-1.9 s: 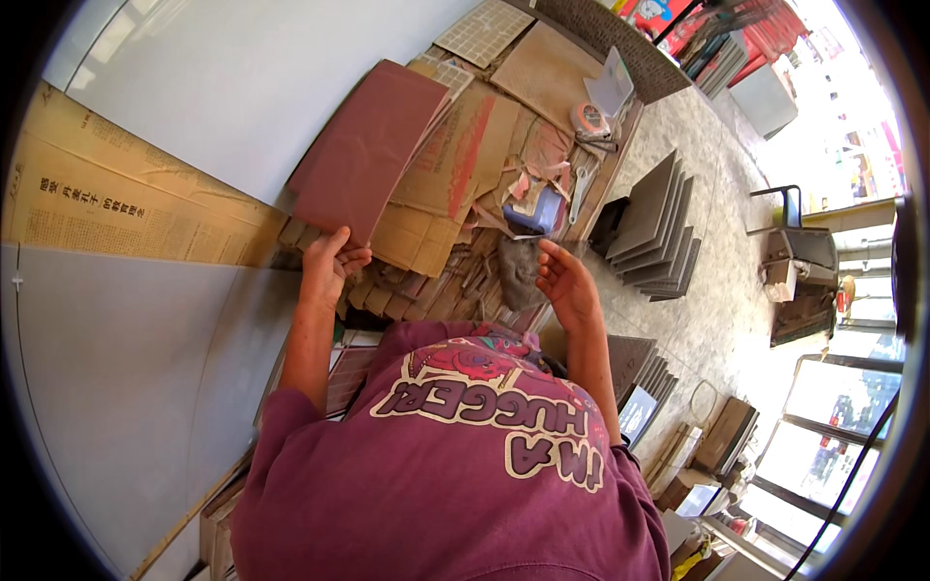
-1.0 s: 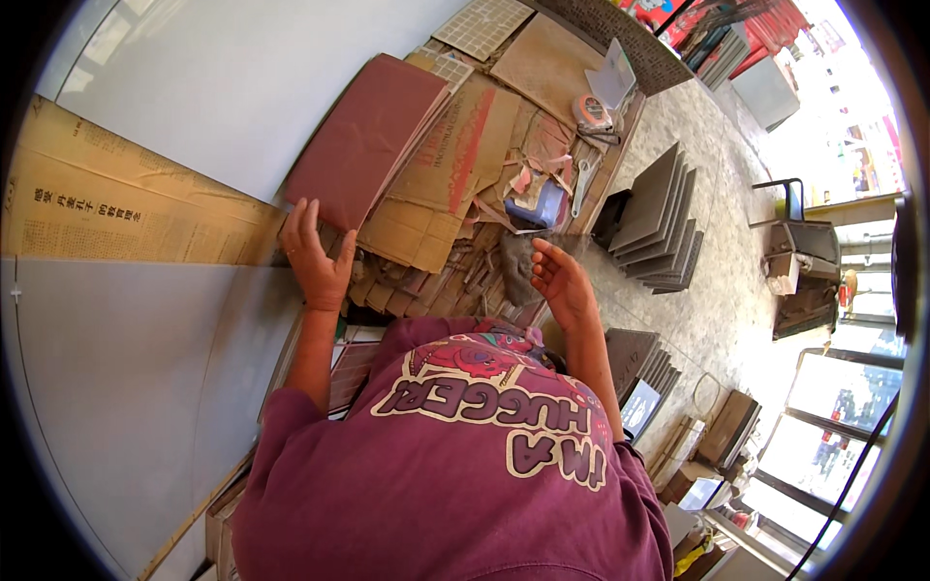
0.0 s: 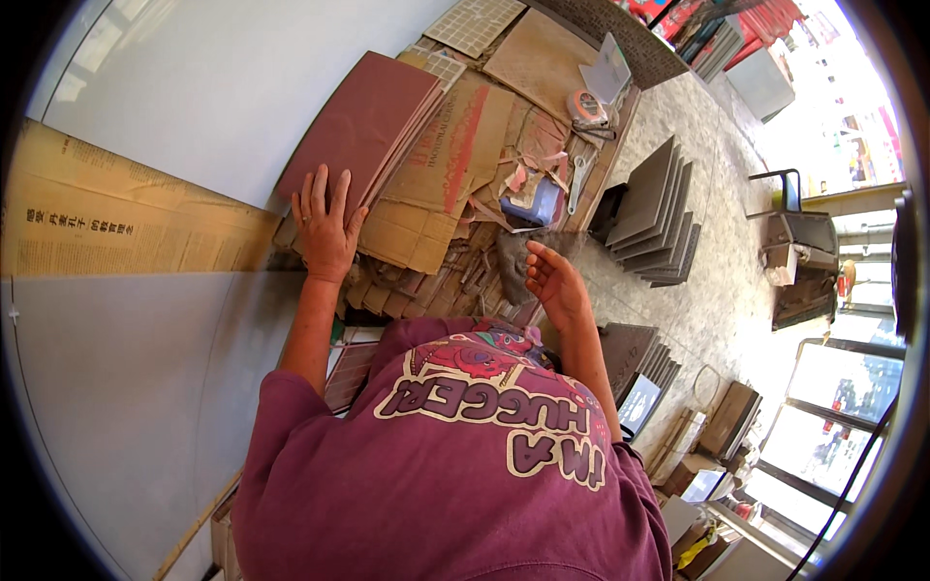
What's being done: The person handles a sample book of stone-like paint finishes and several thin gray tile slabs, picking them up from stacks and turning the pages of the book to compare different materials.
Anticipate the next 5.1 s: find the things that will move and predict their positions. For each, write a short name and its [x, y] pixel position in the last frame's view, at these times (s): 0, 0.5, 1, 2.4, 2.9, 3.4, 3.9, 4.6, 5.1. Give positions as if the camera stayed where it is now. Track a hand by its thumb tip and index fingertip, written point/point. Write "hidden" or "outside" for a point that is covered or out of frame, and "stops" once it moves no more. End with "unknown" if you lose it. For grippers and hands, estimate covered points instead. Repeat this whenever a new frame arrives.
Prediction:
left hand: [365, 206]/[348, 174] [363, 205]/[346, 172] [442, 243]/[441, 206] [427, 228]/[431, 199] [424, 225]/[429, 195] [417, 212]/[414, 194] [427, 271]/[428, 260] [416, 283]/[418, 270] [424, 279]/[428, 265]
right hand: [551, 250]/[532, 246] [548, 251]/[530, 247] [561, 260]/[545, 254] [675, 415]/[662, 405] [630, 417]/[615, 410] [607, 419]/[598, 410] [591, 423]/[576, 421] [595, 418]/[589, 416] [612, 420]/[607, 415]

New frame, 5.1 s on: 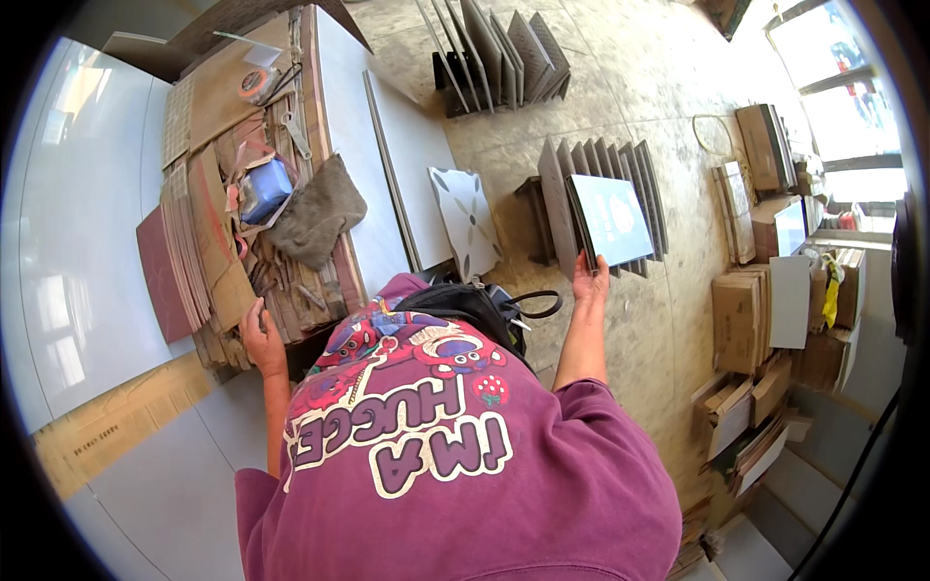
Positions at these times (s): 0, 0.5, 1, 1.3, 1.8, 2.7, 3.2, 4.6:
gray paint sample book: [612, 221] [600, 220] [513, 167] [322, 191] [209, 275] [161, 308] [145, 305] [150, 312]
left hand: [264, 313]/[260, 301] [272, 301]/[266, 287] [336, 262]/[343, 233] [302, 281]/[336, 235] [253, 301]/[265, 273] [210, 332]/[210, 308] [177, 349]/[185, 318] [228, 324]/[226, 311]
right hand: [601, 255]/[594, 255] [622, 259]/[618, 254] [610, 235]/[600, 219] [531, 222]/[516, 206] [368, 268]/[361, 240] [252, 275]/[269, 254] [224, 272]/[239, 262] [232, 306]/[247, 290]

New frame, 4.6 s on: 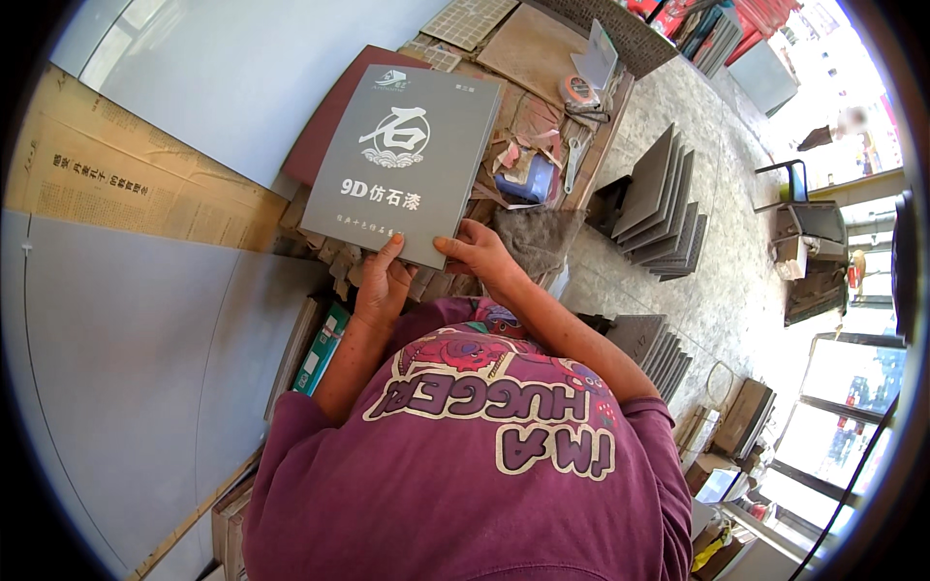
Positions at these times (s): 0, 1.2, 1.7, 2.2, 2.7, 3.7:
gray paint sample book: [401, 161] [396, 161] [397, 159] [385, 155] [369, 127] [371, 131]
left hand: [397, 239]/[397, 222] [400, 239]/[396, 223] [400, 238]/[400, 222] [373, 230]/[375, 209] [353, 190]/[357, 180] [354, 198]/[358, 193]

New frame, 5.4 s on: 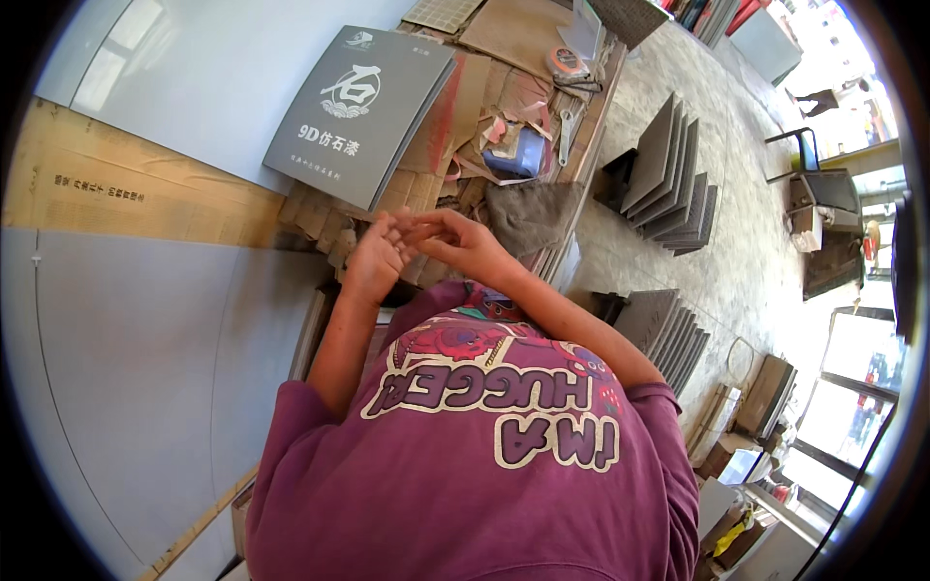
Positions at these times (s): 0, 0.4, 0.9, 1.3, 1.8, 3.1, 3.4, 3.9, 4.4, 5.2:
gray-brown cloth rag: [530, 214] [534, 209] [521, 213] [502, 251] [494, 300] [534, 308] [539, 311] [565, 327] [614, 350] [597, 343]
left hand: [384, 213]/[409, 210] [423, 234]/[445, 229] [435, 257]/[449, 251] [470, 243]/[490, 246] [462, 273]/[479, 265] [512, 305]/[509, 282] [498, 300]/[502, 276] [511, 307]/[521, 283] [583, 347]/[585, 332] [596, 330]/[590, 322]
right hand: [428, 242]/[423, 223] [499, 228]/[500, 209] [533, 230]/[539, 220] [511, 271]/[512, 260] [533, 273]/[537, 255] [564, 314]/[572, 307] [581, 315]/[590, 309] [604, 329]/[609, 322] [610, 352]/[612, 346] [586, 347]/[593, 341]

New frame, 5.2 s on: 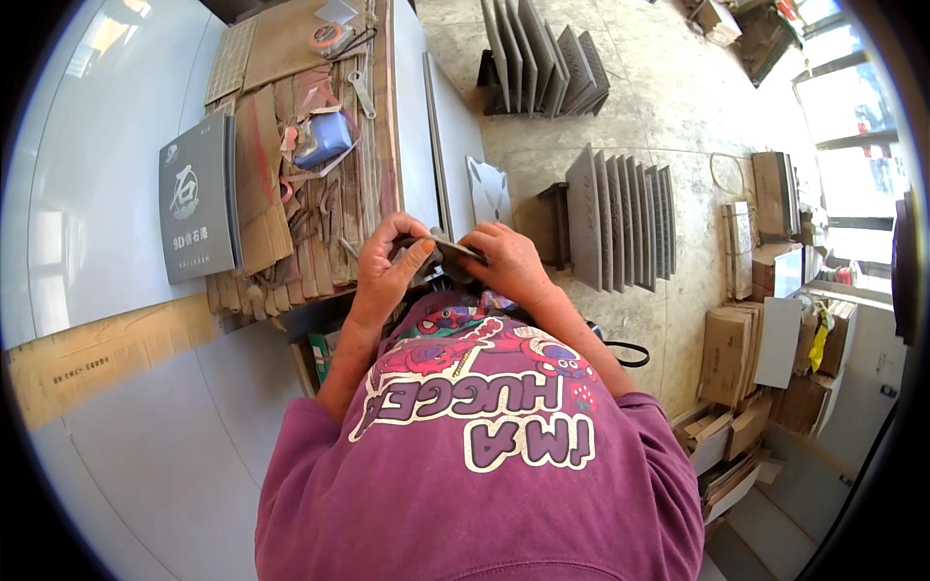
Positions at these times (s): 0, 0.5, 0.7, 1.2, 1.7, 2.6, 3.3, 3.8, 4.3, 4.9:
gray-brown cloth rag: [443, 254] [430, 253] [431, 255] [537, 276] [603, 298] [604, 291] [673, 286] [687, 184] [624, 221] [657, 185]
left hand: [430, 244]/[421, 240] [391, 239]/[385, 234] [386, 240]/[380, 233] [482, 274]/[473, 268] [556, 309]/[549, 304] [540, 299]/[546, 290] [621, 277]/[616, 274] [649, 158]/[643, 154] [593, 258]/[590, 256] [623, 138]/[620, 138]
right hand: [467, 260]/[470, 250] [488, 263]/[485, 250] [500, 265]/[496, 253] [608, 278]/[602, 272] [659, 302]/[657, 297] [670, 306]/[668, 300] [722, 279]/[720, 273] [731, 190]/[728, 184] [655, 276]/[652, 271] [688, 206]/[684, 201]

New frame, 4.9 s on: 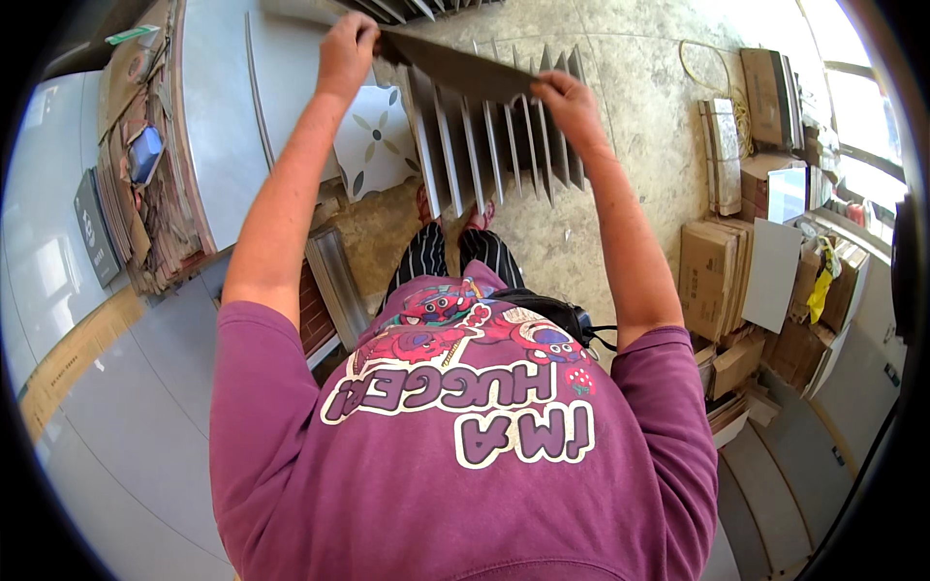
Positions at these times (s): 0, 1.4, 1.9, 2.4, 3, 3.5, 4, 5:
gray-brown cloth rag: [459, 70] [460, 159] [457, 137] [479, 242] [488, 232] [514, 164] [559, 73] [559, 212]
left hand: [375, 30]/[373, 30] [387, 140]/[384, 143] [404, 194]/[401, 194] [437, 258]/[432, 253] [436, 245]/[432, 241] [446, 139]/[438, 139] [486, 81]/[478, 83] [521, 223]/[515, 223]
right hand: [536, 89]/[535, 84] [549, 133]/[545, 125] [541, 182]/[541, 173] [541, 245]/[539, 240] [541, 227]/[541, 226] [609, 143]/[603, 135] [624, 103]/[620, 95] [619, 222]/[616, 219]

